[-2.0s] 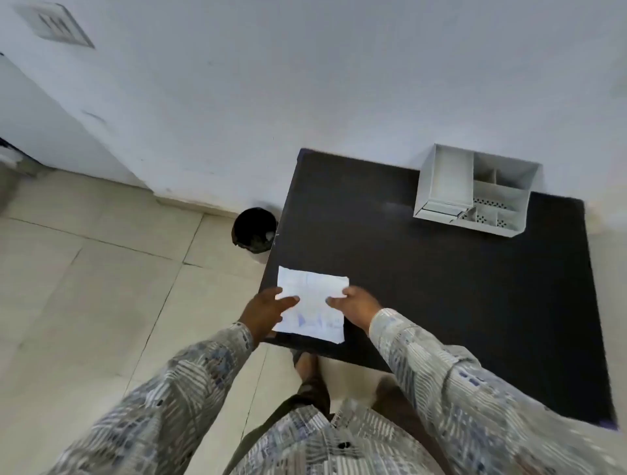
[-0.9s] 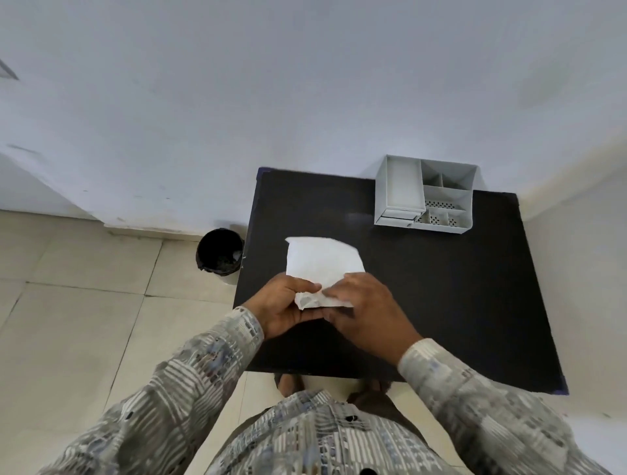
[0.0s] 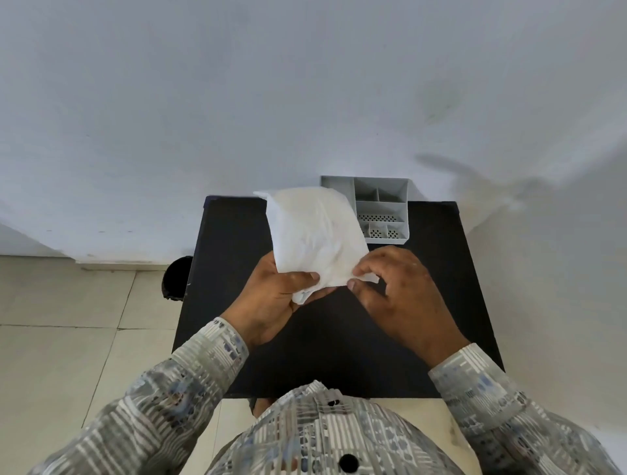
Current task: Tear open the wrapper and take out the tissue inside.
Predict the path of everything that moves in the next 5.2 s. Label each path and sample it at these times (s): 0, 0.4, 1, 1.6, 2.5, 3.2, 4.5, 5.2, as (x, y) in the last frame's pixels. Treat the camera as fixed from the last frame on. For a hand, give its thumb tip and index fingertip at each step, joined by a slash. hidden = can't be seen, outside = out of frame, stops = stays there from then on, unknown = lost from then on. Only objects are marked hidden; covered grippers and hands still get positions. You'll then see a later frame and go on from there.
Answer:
white paper wrapper with blue print: (315, 238) (344, 237) (376, 266) (385, 281) (349, 286) (347, 286) (316, 280) (273, 298)
left hand: (318, 279)/(320, 246) (340, 278)/(344, 248) (369, 305)/(365, 278) (391, 315)/(376, 285) (356, 316)/(348, 284) (352, 310)/(346, 285) (255, 277)/(264, 276) (266, 270)/(260, 270)
right hand: (351, 282)/(355, 272) (363, 288)/(368, 289) (390, 321)/(396, 323) (397, 328)/(404, 336) (366, 324)/(375, 319) (368, 313)/(375, 313) (340, 275)/(324, 266) (303, 293)/(283, 288)

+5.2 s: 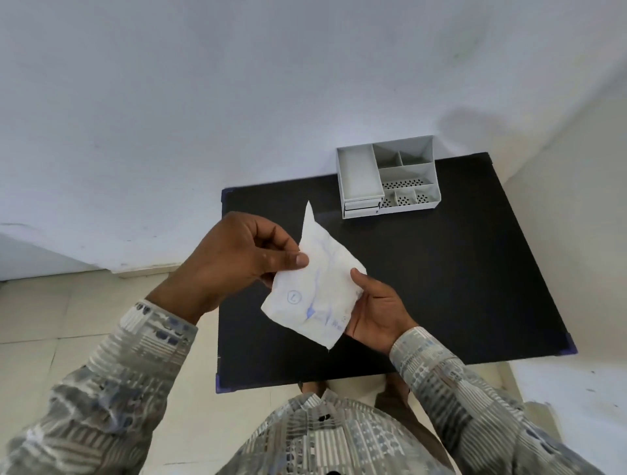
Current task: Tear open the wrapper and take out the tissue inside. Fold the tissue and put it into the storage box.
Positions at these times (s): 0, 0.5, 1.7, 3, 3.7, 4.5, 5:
white paper wrapper with blue print: (315, 286) (301, 271) (282, 299) (275, 302) stops
white tissue: hidden hidden (343, 301) (365, 241) (403, 241) (418, 278) (414, 301)
left hand: (305, 258)/(298, 259) (283, 236)/(281, 243) (262, 295)/(261, 286) (369, 266)/(373, 254) (421, 279)/(400, 261) (397, 244)/(391, 230) (415, 279)/(408, 275)
right hand: (342, 275)/(320, 273) (340, 269)/(319, 264) (351, 290)/(344, 286) (400, 225)/(386, 233) (413, 245)/(401, 247) (434, 291)/(424, 280) (440, 306)/(426, 297)

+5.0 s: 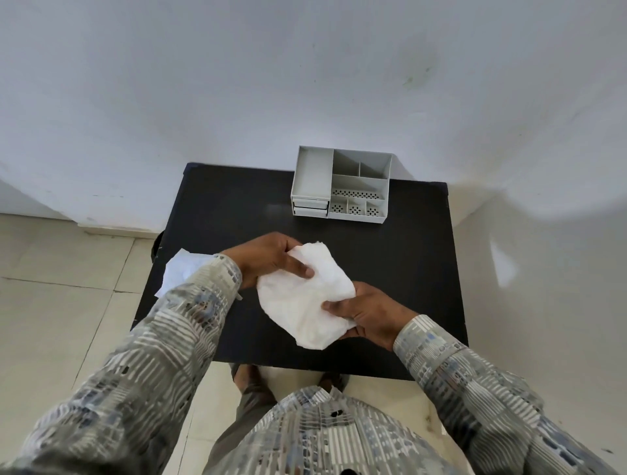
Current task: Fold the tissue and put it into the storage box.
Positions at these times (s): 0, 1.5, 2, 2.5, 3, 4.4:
white tissue: (306, 295) (315, 259) (304, 234) (326, 229) (333, 224) (306, 220)
small grey plastic drawer: (310, 204) (310, 204) (310, 204) (310, 204) (307, 205) (304, 236)
left hand: (310, 274)/(310, 270) (308, 279)/(299, 257) (298, 245)/(285, 215) (281, 207)/(284, 203) (301, 208)/(302, 206) (291, 230)/(280, 222)
right hand: (325, 304)/(318, 293) (320, 279)/(330, 240) (301, 257)/(304, 234) (326, 247)/(334, 228) (335, 239)/(343, 222) (321, 232)/(328, 222)

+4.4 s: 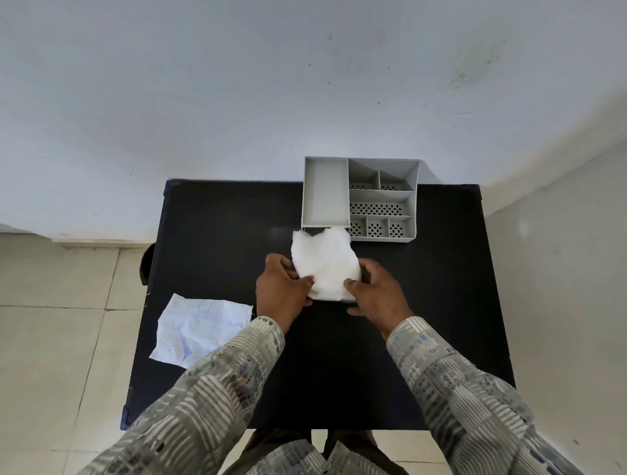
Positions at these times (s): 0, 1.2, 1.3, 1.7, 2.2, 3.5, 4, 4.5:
white tissue: (325, 263) (326, 251) (326, 252) (325, 253) (324, 253) (328, 244) (329, 242) (331, 238)
small grey plastic drawer: (325, 297) (325, 297) (325, 297) (325, 297) (325, 297) (329, 266) (331, 263) (329, 256)
left hand: (308, 278)/(294, 269) (302, 271)/(302, 271) (300, 271)/(302, 265) (306, 258)/(306, 233) (311, 261)/(311, 243) (322, 271)/(320, 255) (317, 273)/(316, 251) (316, 257)/(318, 240)
right hand: (347, 280)/(352, 262) (344, 274)/(343, 271) (343, 274)/(344, 268) (334, 272)/(341, 245) (342, 263)/(340, 241) (334, 268)/(341, 232) (330, 276)/(338, 236) (340, 282)/(336, 239)

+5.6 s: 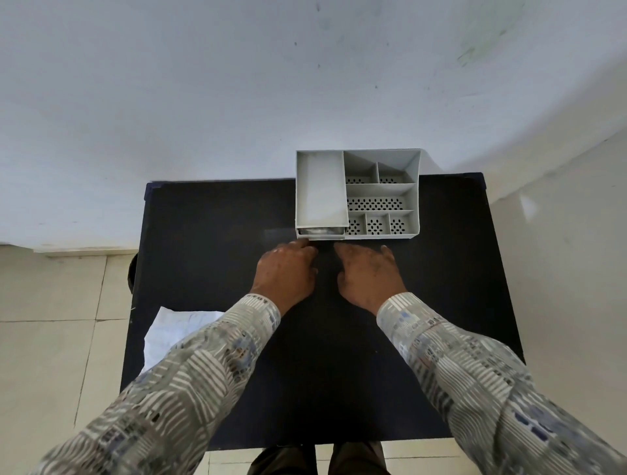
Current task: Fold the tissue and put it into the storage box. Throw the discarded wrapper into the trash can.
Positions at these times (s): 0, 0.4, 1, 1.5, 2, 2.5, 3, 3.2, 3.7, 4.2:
white paper wrapper with blue print: (173, 332) (173, 332) (167, 368) (105, 413) outside outside outside outside (11, 270) hidden
left hand: (315, 268)/(313, 254) (306, 258)/(306, 244) (191, 363)/(155, 331) (163, 372)/(161, 351) (92, 450)/(105, 433) outside outside outside (3, 273)/(16, 283) (92, 281)/(95, 283)
right hand: (342, 275)/(339, 248) (340, 268)/(338, 232) (216, 333)/(228, 308) (154, 359)/(144, 362) outside/(65, 457) outside outside outside (80, 280)/(76, 282) (144, 282)/(153, 277)

